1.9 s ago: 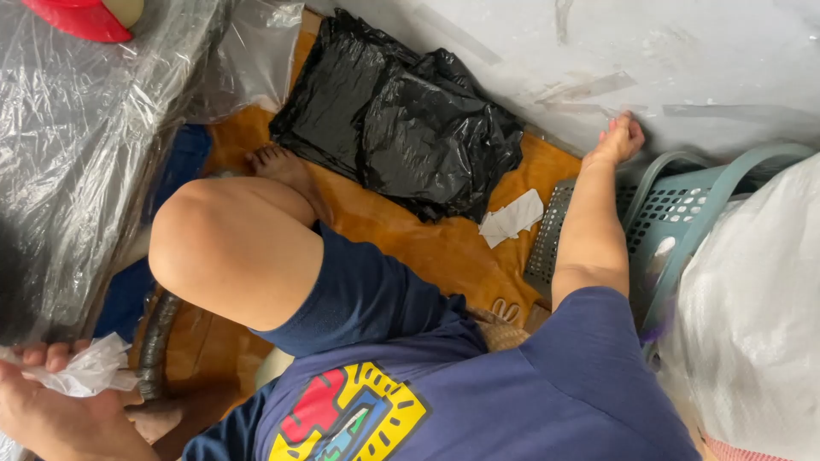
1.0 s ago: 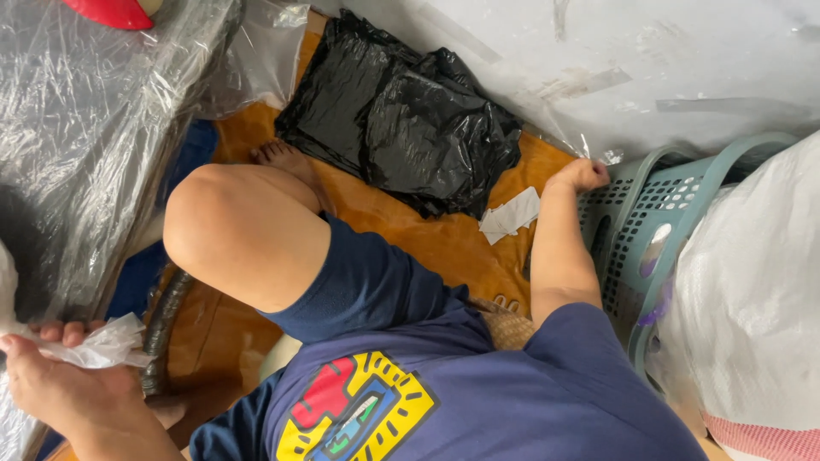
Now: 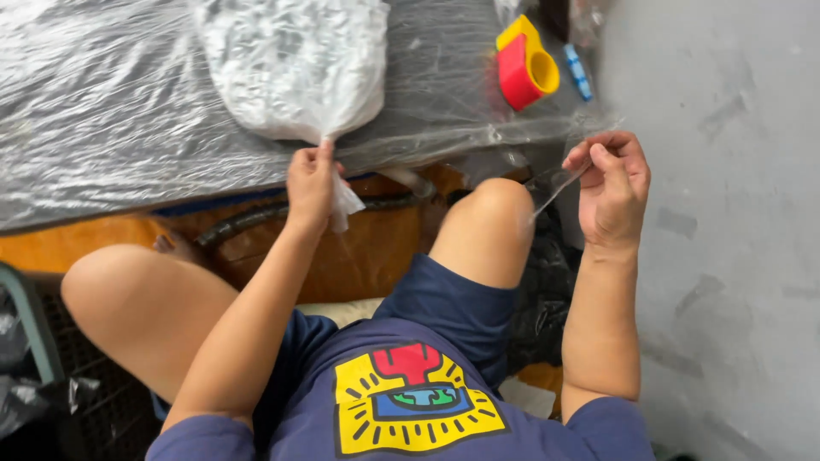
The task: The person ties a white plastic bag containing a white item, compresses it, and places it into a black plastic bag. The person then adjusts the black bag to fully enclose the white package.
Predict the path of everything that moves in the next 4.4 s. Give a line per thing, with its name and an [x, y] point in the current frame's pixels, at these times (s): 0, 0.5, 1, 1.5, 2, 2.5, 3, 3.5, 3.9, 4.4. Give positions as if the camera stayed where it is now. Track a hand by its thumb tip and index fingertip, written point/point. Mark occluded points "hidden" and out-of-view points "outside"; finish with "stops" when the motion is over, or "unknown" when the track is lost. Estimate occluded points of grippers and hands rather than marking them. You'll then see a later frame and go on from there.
white plastic bag with compressed contents: [295, 54] [312, 59] [309, 60] [296, 60] [302, 60] [303, 62] [305, 63] [309, 68] [311, 73] [309, 78]
strip of clear tape: [555, 193] [461, 173] [367, 192] [332, 172] [335, 163] [336, 172] [333, 169] [336, 172] [336, 171] [382, 184]
left hand: [326, 142]/[329, 154] [330, 147]/[342, 157] [301, 147]/[338, 158] [292, 153]/[339, 163] [323, 157]/[336, 167] [316, 170]/[331, 170] [316, 156]/[328, 169] [317, 160]/[324, 176] [332, 172]/[327, 174] [323, 168]/[323, 174]
right hand: [600, 148]/[598, 146] [436, 120]/[445, 115] [345, 160]/[349, 148] [321, 163]/[324, 155] [334, 171]/[334, 157] [324, 157]/[343, 158] [330, 161]/[344, 159] [338, 168]/[343, 162] [338, 169]/[340, 166] [387, 171]/[386, 180]

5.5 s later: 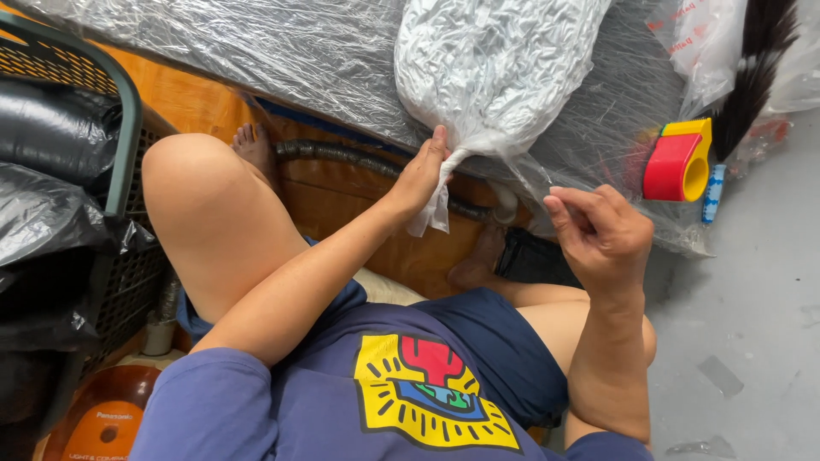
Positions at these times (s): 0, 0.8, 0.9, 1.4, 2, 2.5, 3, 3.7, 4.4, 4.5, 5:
white plastic bag with compressed contents: [500, 54] [502, 53] [503, 54] [499, 59] [512, 15] [513, 9] [508, 14] [491, 53] [488, 42] stops
strip of clear tape: [530, 177] [495, 188] [501, 194] [489, 220] [457, 204] [442, 183] [447, 183] [444, 187] [385, 161] [370, 156] [370, 160]
left hand: [439, 127]/[453, 162] [451, 153]/[455, 166] [451, 155]/[454, 168] [437, 158]/[435, 165] [433, 153]/[431, 170] [434, 153]/[431, 161] [440, 174]/[431, 174] [437, 169]/[424, 185] [426, 174]/[435, 181] [426, 175]/[434, 180] [436, 194]/[434, 185]
right hand: [547, 198]/[551, 190] [520, 211]/[530, 205] [533, 207]/[540, 209] [526, 214]/[515, 215] [447, 165]/[445, 167] [439, 166]/[440, 167] [441, 171]/[438, 168] [447, 186]/[442, 180] [411, 176]/[363, 146] [386, 196]/[361, 170] [386, 178]/[393, 123]

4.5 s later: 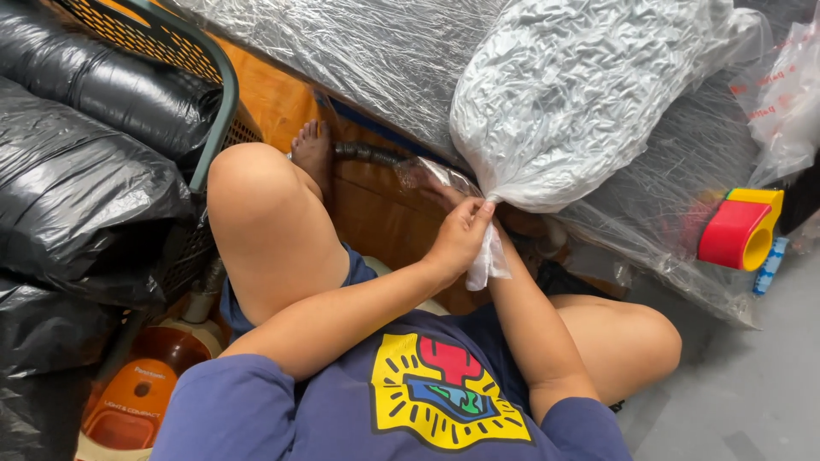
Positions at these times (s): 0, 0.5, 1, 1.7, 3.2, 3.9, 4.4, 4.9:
white plastic bag with compressed contents: [579, 87] [581, 84] [569, 106] [570, 120] [594, 77] [572, 110] [577, 107] [566, 131]
strip of clear tape: [436, 174] [435, 178] [522, 218] [509, 230] [478, 201] [452, 193] [462, 196] [524, 235]
left hand: [489, 202]/[494, 207] [494, 221]/[492, 212] [496, 211]/[493, 213] [497, 221]/[492, 227] [501, 215]/[500, 231] [497, 219]/[503, 214] [497, 220]/[505, 220] [504, 229]/[504, 230]
right hand: [446, 215]/[422, 185] [454, 200]/[473, 151] [549, 228]/[538, 221] [515, 233]/[503, 229] [460, 199]/[457, 194] [497, 227]/[492, 227] [468, 200]/[476, 190] [548, 245]/[549, 237]

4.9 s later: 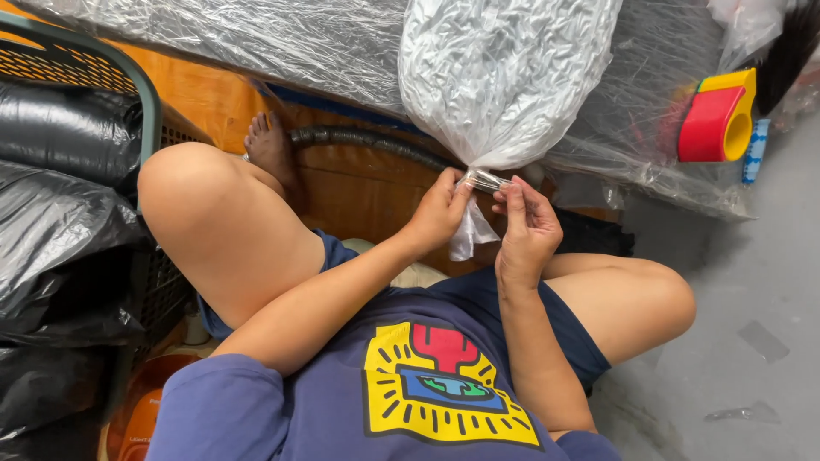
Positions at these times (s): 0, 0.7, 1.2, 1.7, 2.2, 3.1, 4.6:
white plastic bag with compressed contents: [509, 61] [513, 54] outside outside [529, 1] [503, 65] [504, 69]
strip of clear tape: [487, 182] [498, 189] [512, 199] [494, 189] [495, 193] stops
right hand: [513, 186]/[513, 178] [528, 197]/[523, 190] [546, 201]/[553, 186] [498, 197]/[499, 191] [506, 202]/[499, 191] [520, 203]/[519, 194] [529, 206]/[523, 199]

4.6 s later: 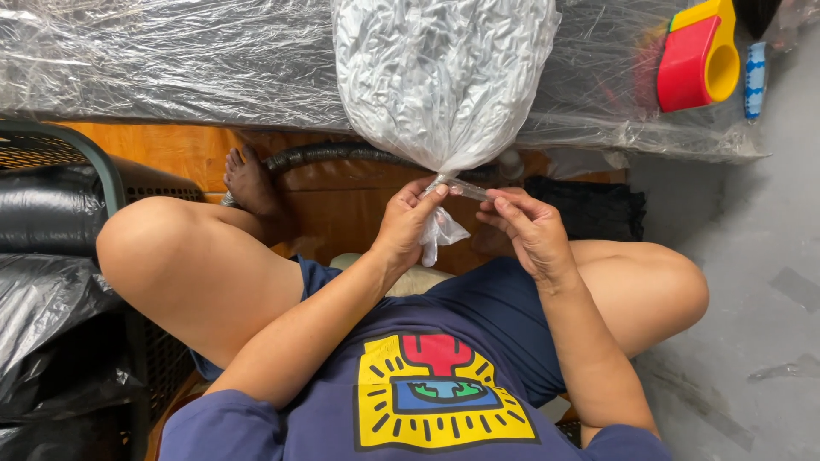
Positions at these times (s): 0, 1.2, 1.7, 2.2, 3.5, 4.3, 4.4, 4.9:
white plastic bag with compressed contents: [443, 64] [445, 65] [444, 63] [447, 62] outside outside stops
left hand: [445, 186]/[444, 176] [446, 189]/[444, 178] [445, 188]/[444, 178] [446, 185]/[445, 177] [451, 178]/[455, 173] [444, 173]/[453, 189] stops
right hand: [499, 199]/[492, 192] [488, 186]/[490, 178] [490, 185]/[474, 179] [471, 187]/[473, 180] [479, 189]/[475, 211] [472, 192]/[473, 217] [462, 190]/[463, 212] [440, 171]/[442, 186]

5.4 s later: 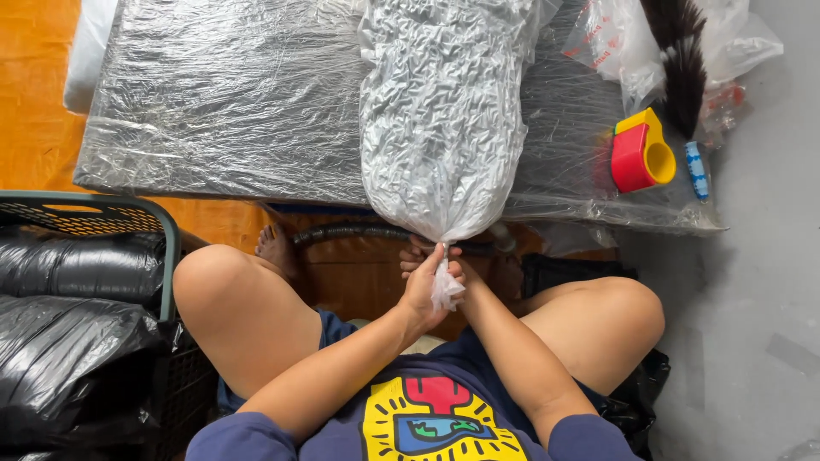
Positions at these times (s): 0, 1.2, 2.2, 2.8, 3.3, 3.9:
white plastic bag with compressed contents: [445, 115] [443, 121] [449, 103] [440, 92] [447, 85] [445, 95]
left hand: [441, 238]/[456, 261] [447, 259]/[444, 251] [472, 209]/[453, 198] [439, 173]/[455, 146] [446, 160]/[471, 124] [446, 203]/[455, 160]
right hand: [441, 230]/[431, 246] [461, 265]/[449, 239] [474, 216]/[492, 207] [469, 199]/[488, 191] [467, 193]/[466, 166] [466, 184]/[470, 145]

